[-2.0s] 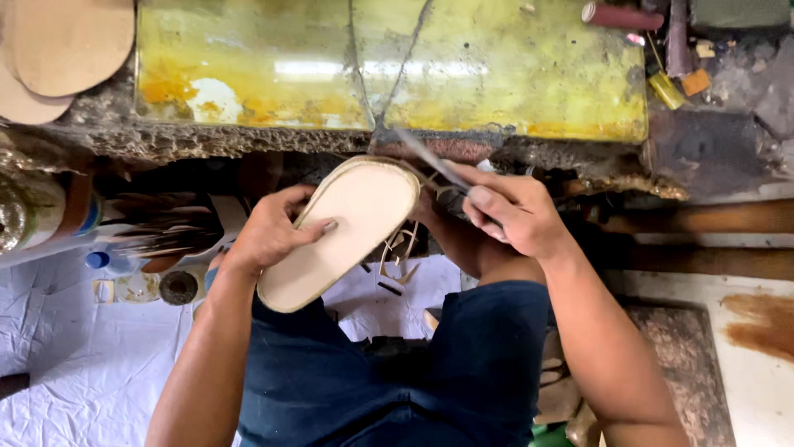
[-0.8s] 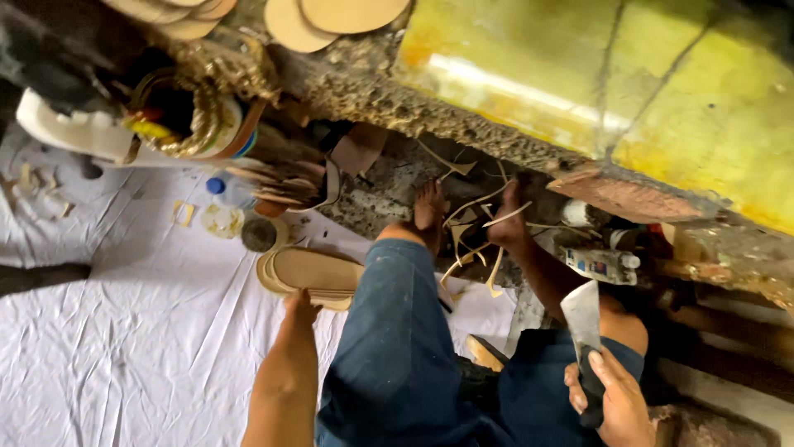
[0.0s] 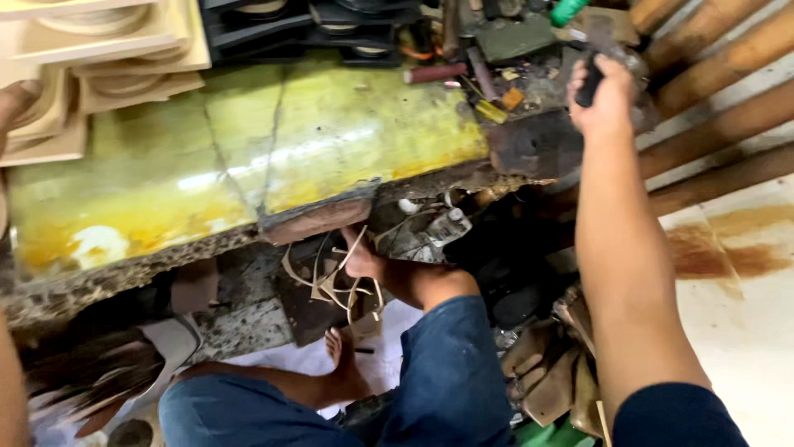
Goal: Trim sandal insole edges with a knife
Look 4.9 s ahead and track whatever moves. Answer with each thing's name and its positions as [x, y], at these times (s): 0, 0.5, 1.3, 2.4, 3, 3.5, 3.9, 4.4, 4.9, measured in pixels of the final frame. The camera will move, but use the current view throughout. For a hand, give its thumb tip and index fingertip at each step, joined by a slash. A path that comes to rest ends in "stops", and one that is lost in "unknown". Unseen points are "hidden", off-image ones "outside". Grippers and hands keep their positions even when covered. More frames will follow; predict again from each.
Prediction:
wide-bladed knife with black handle: [593, 68] [542, 76] [591, 152] [510, 333] [479, 422] [470, 415] [466, 405] [452, 385] [434, 360]
beige sandal sole with small smudge: [56, 19] [17, 162] [281, 288] [343, 306] [362, 296] [355, 295] [352, 294] [349, 297] [343, 297]
left hand: [36, 83]/[55, 88] [44, 229]/[43, 221] [307, 353]/[288, 325] [371, 353]/[350, 346] [399, 343]/[380, 332] [390, 346]/[366, 328] [388, 346]/[366, 331] [384, 350]/[359, 327] [376, 345]/[354, 329]
right hand: [597, 56]/[592, 59] [541, 73]/[529, 79] [595, 162]/[588, 159] [520, 341]/[494, 360] outside/[481, 410] [478, 440]/[468, 401] [475, 428]/[465, 390] [465, 410]/[453, 374] [449, 383]/[438, 356]

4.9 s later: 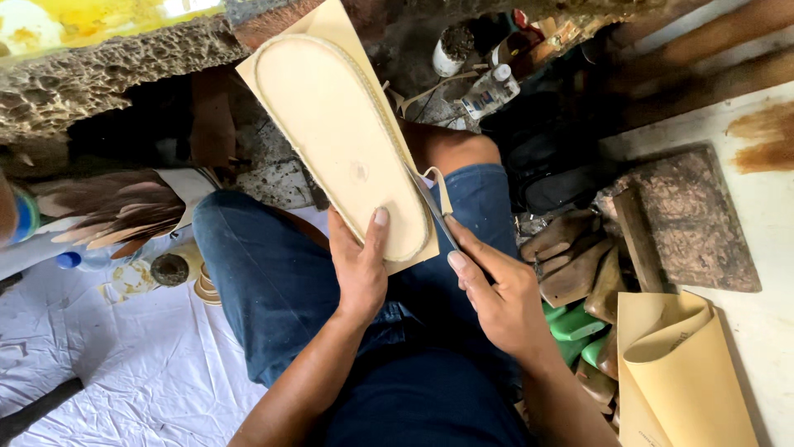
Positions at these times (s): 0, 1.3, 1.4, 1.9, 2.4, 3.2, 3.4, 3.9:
wide-bladed knife with black handle: [443, 227] [413, 174] [405, 161] [410, 127] [439, 174] [403, 116] [394, 108] [433, 109]
beige sandal sole with small smudge: [342, 147] [348, 162] [347, 162] [345, 165] [364, 182] [330, 172] [321, 171] [288, 166]
left hand: [378, 206]/[356, 188] [364, 197]/[345, 181] [362, 197]/[344, 183] [355, 198]/[340, 181] [363, 191]/[322, 147] [330, 192]/[293, 130] [320, 194]/[290, 127] [285, 196]/[271, 119]
right hand: [457, 254]/[449, 224] [422, 192]/[415, 163] [414, 176]/[407, 147] [416, 138]/[407, 130] [442, 196]/[438, 166] [420, 132]/[405, 118] [411, 122]/[399, 135] [440, 127]/[441, 99]

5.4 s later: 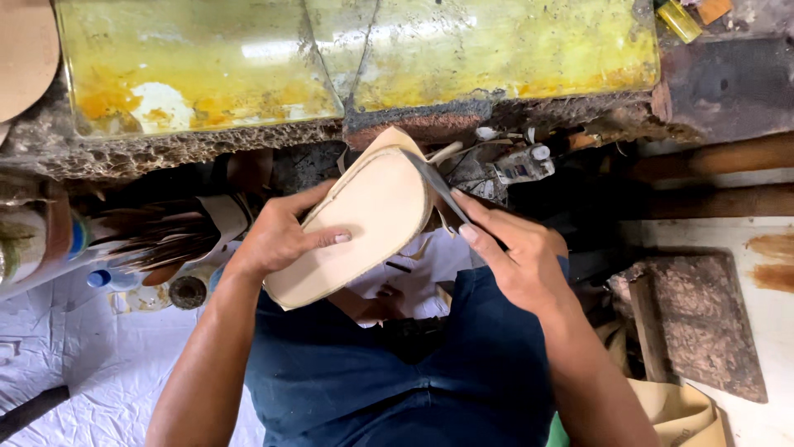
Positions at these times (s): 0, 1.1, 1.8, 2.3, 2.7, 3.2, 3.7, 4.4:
wide-bladed knife with black handle: [452, 202] [466, 192] [457, 195] [457, 225] [468, 199] [495, 210] [453, 256] [459, 242]
beige sandal sole with small smudge: [351, 227] [354, 263] [328, 203] [313, 195] [313, 197] [304, 216] [337, 127] [336, 128]
left hand: [345, 236]/[339, 181] [353, 271]/[368, 214] [337, 215]/[327, 206] [331, 203]/[324, 199] [333, 203]/[326, 201] [340, 231]/[314, 222] [335, 157]/[300, 148] [333, 149]/[300, 140]
right hand: [463, 226]/[451, 193] [469, 212]/[463, 191] [437, 236]/[459, 193] [472, 253]/[461, 227] [485, 219]/[468, 192] [520, 228]/[494, 203] [465, 284]/[456, 251] [469, 252]/[455, 226]

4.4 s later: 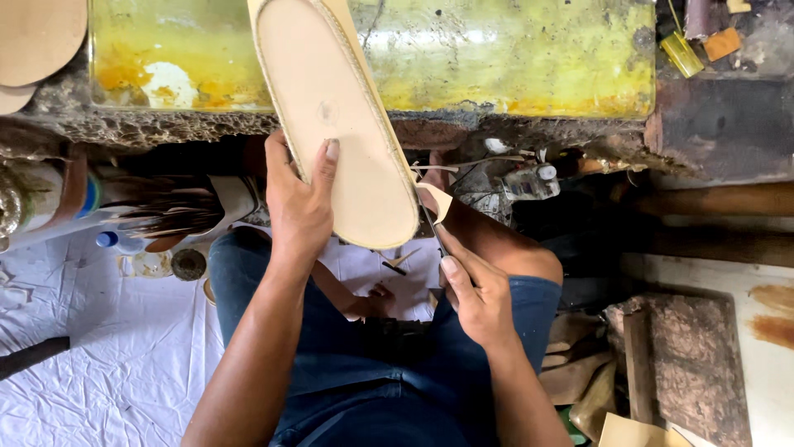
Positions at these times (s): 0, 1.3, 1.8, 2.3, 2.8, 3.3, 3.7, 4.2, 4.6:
wide-bladed knife with black handle: [442, 246] [416, 216] [407, 179] [448, 287] [443, 263] [444, 223] [447, 217] [439, 200] [432, 197]
beige sandal sole with small smudge: [336, 122] [341, 122] [341, 124] [396, 254] [397, 253] [395, 254] [370, 258] [341, 256] [312, 252]
left hand: [330, 141]/[303, 130] [326, 138]/[304, 126] [326, 139]/[303, 124] [378, 239]/[378, 226] [386, 234]/[376, 242] [386, 233]/[370, 245] [366, 238]/[354, 238] [341, 232]/[338, 227] [299, 232]/[326, 202]
right hand: [451, 257]/[440, 230] [428, 242]/[416, 213] [418, 204]/[411, 176] [460, 316]/[452, 285] [451, 279]/[445, 253] [458, 243]/[444, 221] [455, 228]/[450, 258] [448, 211]/[463, 240] [448, 212]/[439, 219]

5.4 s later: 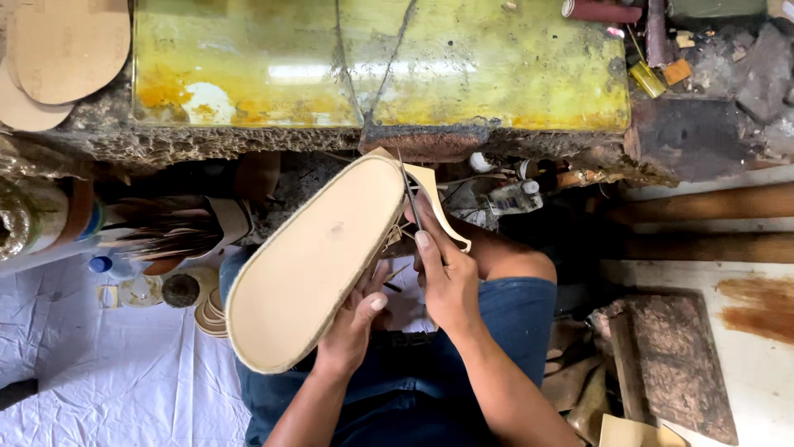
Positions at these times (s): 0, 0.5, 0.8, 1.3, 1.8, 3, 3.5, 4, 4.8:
wide-bladed knife with black handle: [416, 217] [448, 249] [445, 246] [455, 225] [465, 194] [437, 285] [425, 291] [426, 283] [420, 286]
beige sandal sole with small smudge: [316, 263] [321, 206] [322, 205] [314, 199] [317, 195] [212, 373] [244, 297] [244, 295] [213, 341]
left hand: [383, 294]/[358, 244] [339, 220]/[327, 195] [337, 219]/[326, 193] [326, 217]/[320, 196] [327, 216]/[325, 195] [209, 385]/[216, 391] [244, 304]/[248, 307] [231, 290]/[231, 317] [198, 333]/[198, 342]
right hand: [422, 238]/[417, 202] [450, 259]/[437, 289] [448, 264]/[443, 247] [461, 235]/[452, 236] [474, 205]/[476, 211] [433, 296]/[431, 299] [419, 299]/[418, 296] [422, 294]/[423, 298] [417, 296]/[416, 297]

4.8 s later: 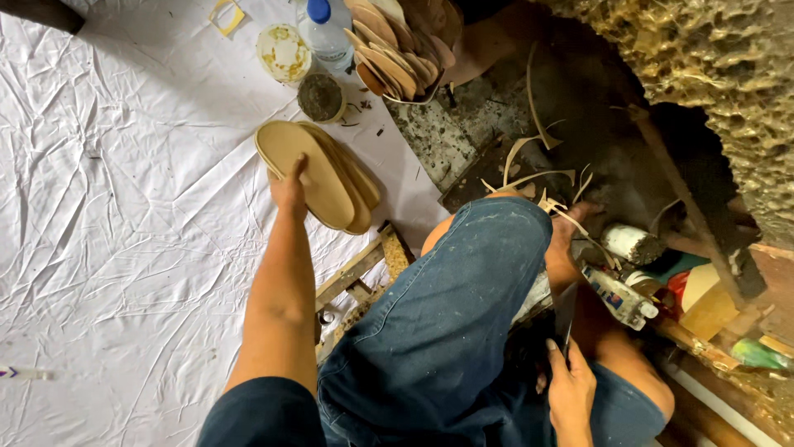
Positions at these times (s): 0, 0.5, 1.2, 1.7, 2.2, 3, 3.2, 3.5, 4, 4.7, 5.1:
wide-bladed knife with black handle: [562, 338] [560, 341] [593, 356] [611, 361] outside outside outside outside outside outside [754, 446]
beige sandal sole with small smudge: [305, 174] [318, 171] [403, 223] stops
beige sandal sole on rectangular sheet: hidden hidden hidden outside [643, 198] [757, 301] [792, 305] [789, 329] [743, 306] [730, 298] [753, 301]
left hand: [303, 155]/[284, 157] [303, 176]/[268, 167] outside outside [607, 248]/[587, 208] [750, 352]/[711, 288] [788, 361]/[740, 294] [776, 391]/[738, 322] [764, 363]/[728, 317] [743, 352]/[715, 308] [761, 348]/[727, 324]
right hand: [550, 343]/[545, 339] [550, 346]/[547, 335] [583, 363]/[581, 345] [600, 375]/[601, 351] outside outside outside outside outside outside/[704, 433] outside/[759, 433]

